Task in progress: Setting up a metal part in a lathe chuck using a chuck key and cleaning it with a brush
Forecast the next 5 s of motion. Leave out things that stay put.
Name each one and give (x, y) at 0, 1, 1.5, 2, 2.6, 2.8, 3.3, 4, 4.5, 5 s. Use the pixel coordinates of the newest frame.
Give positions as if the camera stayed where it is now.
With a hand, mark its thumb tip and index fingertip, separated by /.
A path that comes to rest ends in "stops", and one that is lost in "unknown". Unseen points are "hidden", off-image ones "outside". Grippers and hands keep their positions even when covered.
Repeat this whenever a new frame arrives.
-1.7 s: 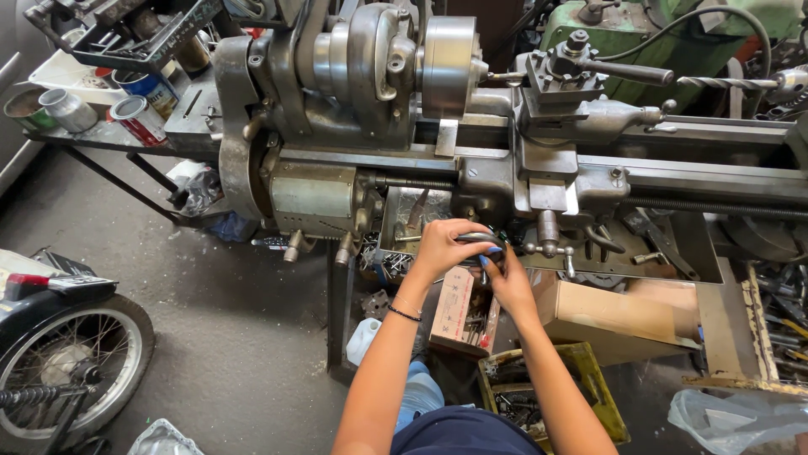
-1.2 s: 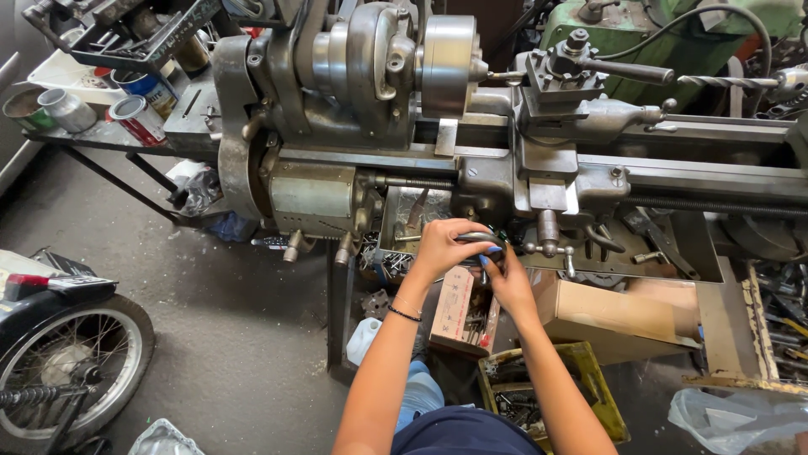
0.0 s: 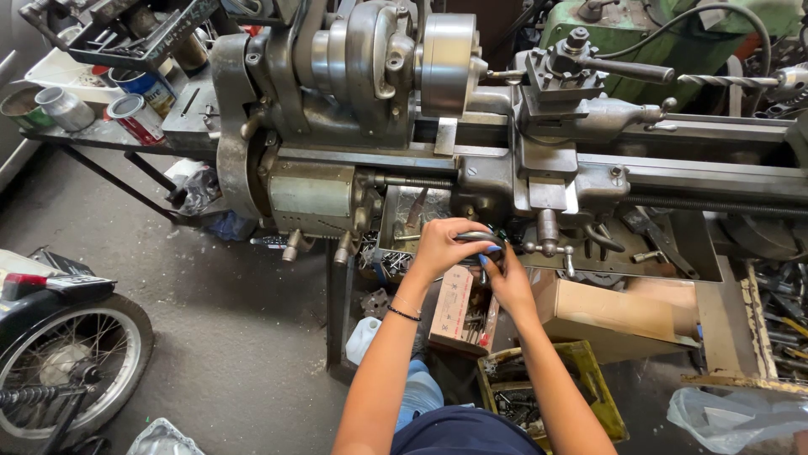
left hand: (492, 245)/(488, 234) (491, 245)/(487, 234) (492, 244)/(489, 234) (493, 245)/(490, 235) (491, 245)/(489, 234) (491, 245)/(489, 233) (492, 245)/(490, 235) (497, 246)/(494, 237) (500, 249)/(497, 239) (502, 249)/(500, 258)
right hand: (482, 259)/(487, 246) (482, 261)/(488, 249) (483, 260)/(489, 246) (482, 260)/(488, 245) (483, 260)/(490, 245) (482, 260)/(489, 245) (482, 260)/(488, 246) (475, 261)/(485, 254) (468, 267)/(483, 277) (456, 285)/(459, 289)

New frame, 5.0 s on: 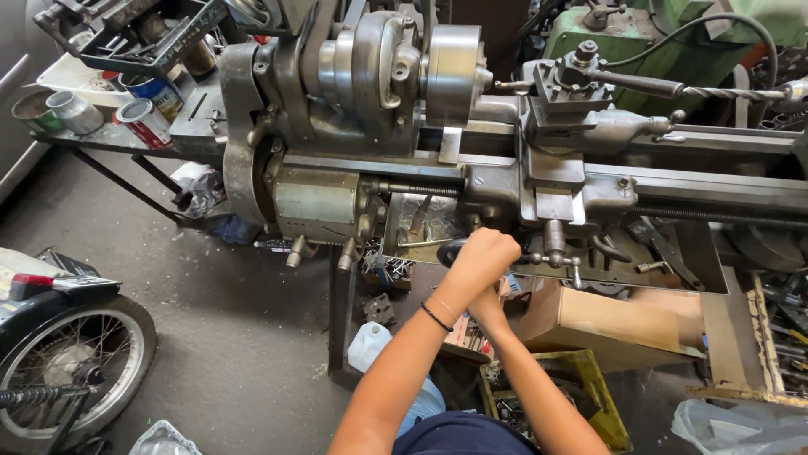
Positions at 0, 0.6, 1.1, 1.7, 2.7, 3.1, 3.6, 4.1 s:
black lathe handwheel: (477, 253) (474, 251) (476, 253) (478, 255) (469, 248) (479, 254) (451, 244) hidden
left hand: (505, 256)/(504, 265) (500, 247)/(505, 266) (506, 256)/(509, 263) (492, 262)/(492, 272) (445, 243)/(456, 245) (522, 249)/(509, 249) (464, 210)/(456, 198) (203, 41)/(196, 23)
right hand: (459, 291)/(461, 295) (468, 315)/(482, 315) (555, 273)/(579, 272) (572, 263)/(576, 280) (496, 257)/(498, 238) (511, 282)/(513, 273) (437, 247)/(437, 235) (251, 57)/(253, 20)

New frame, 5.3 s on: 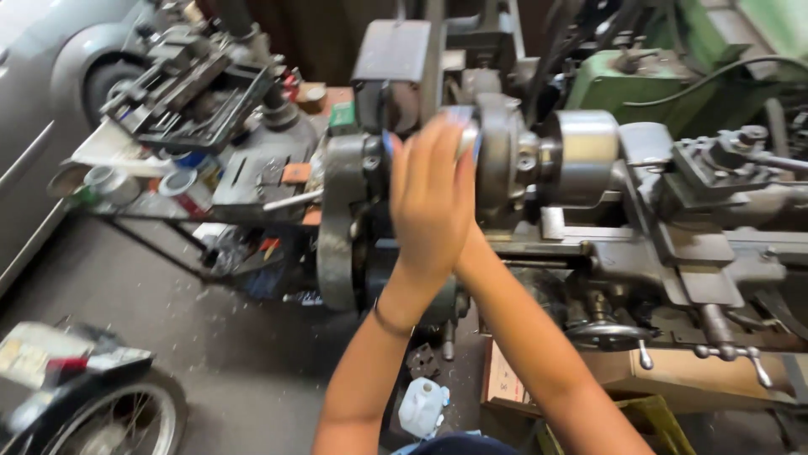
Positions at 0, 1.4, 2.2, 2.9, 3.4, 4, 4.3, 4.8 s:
black lathe handwheel: (609, 334) (623, 337) (628, 346) stops
left hand: (468, 148)/(463, 126) (645, 310)/(625, 305) (634, 295)/(632, 296) (624, 292)/(627, 292) (628, 294)/(632, 295) (640, 300)/(644, 301) (657, 304)/(657, 303) (678, 303)/(675, 302)
right hand: (416, 162)/(425, 189) (589, 352)/(592, 372) (623, 369)/(629, 394) (618, 189)/(621, 151) (613, 190)/(612, 157) (612, 196)/(608, 171) (615, 193)/(613, 160) (616, 198)/(608, 169)

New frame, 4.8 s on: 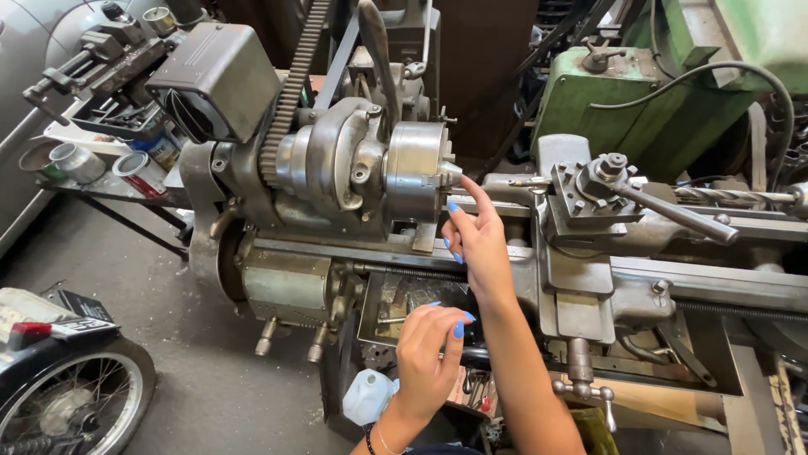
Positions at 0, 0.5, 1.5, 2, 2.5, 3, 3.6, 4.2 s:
left hand: (455, 326)/(468, 325) (459, 326)/(472, 324) (452, 330)/(465, 327) (447, 330)/(461, 327) (434, 335)/(448, 332) (417, 336)/(432, 332) (408, 331)/(426, 327) (473, 358)/(471, 350)
right hand: (453, 210)/(460, 179) (449, 212)/(466, 164) (459, 218)/(461, 169) (455, 219)/(467, 163) (454, 216)/(465, 161) (453, 217)/(464, 163) (450, 219)/(460, 163) (506, 385)/(534, 365)

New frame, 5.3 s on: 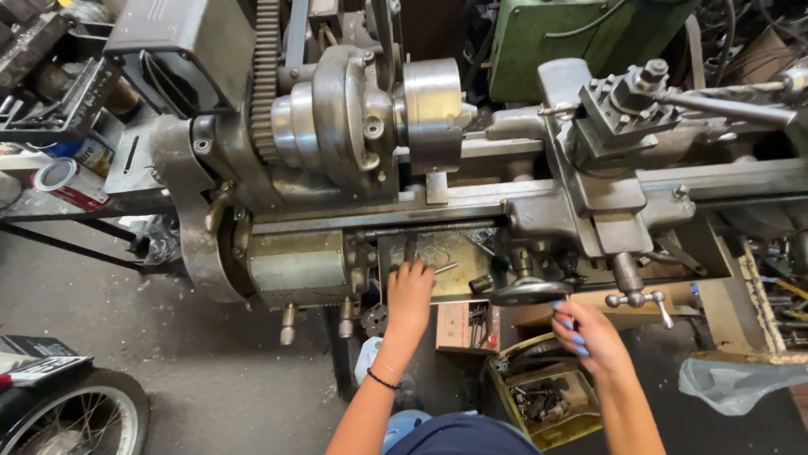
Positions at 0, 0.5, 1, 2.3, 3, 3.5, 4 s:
black lathe handwheel: (530, 293) (539, 292) (549, 290) stops
T-shaped steel chuck key: (439, 270) (439, 270) (439, 270) (456, 255) (442, 207) stops
left hand: (429, 283)/(431, 271) (404, 281)/(411, 274) (411, 279)/(416, 266) (416, 286)/(427, 273) (402, 231)/(417, 226) (435, 198)/(479, 180) (414, 177)/(481, 116)
right hand: (551, 301)/(569, 322) (491, 316)/(511, 333) (567, 300)/(587, 323) (436, 260)/(425, 260) (428, 197)/(413, 198) (423, 191)/(404, 191) (421, 179)/(436, 174)

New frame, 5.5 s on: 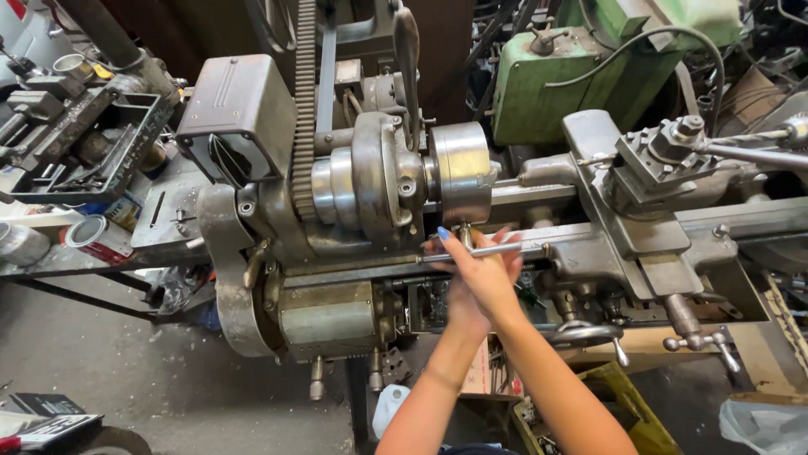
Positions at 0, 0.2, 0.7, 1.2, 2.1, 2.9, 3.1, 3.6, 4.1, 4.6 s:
left hand: (457, 240)/(507, 224) (414, 263)/(438, 243) (477, 241)/(439, 254) (457, 244)/(437, 255) (395, 228)/(413, 261) (426, 238)/(435, 246) (435, 232)/(442, 254) (435, 231)/(442, 260) (429, 231)/(439, 264) (419, 236)/(435, 242)
right hand: (438, 234)/(436, 240) (482, 226)/(457, 235) (478, 244)/(472, 240) (472, 243)/(465, 240) (467, 254)/(479, 257) (482, 231)/(490, 245) (509, 221)/(493, 239) (522, 216)/(508, 253) (523, 218)/(502, 254) (456, 258)/(472, 249)

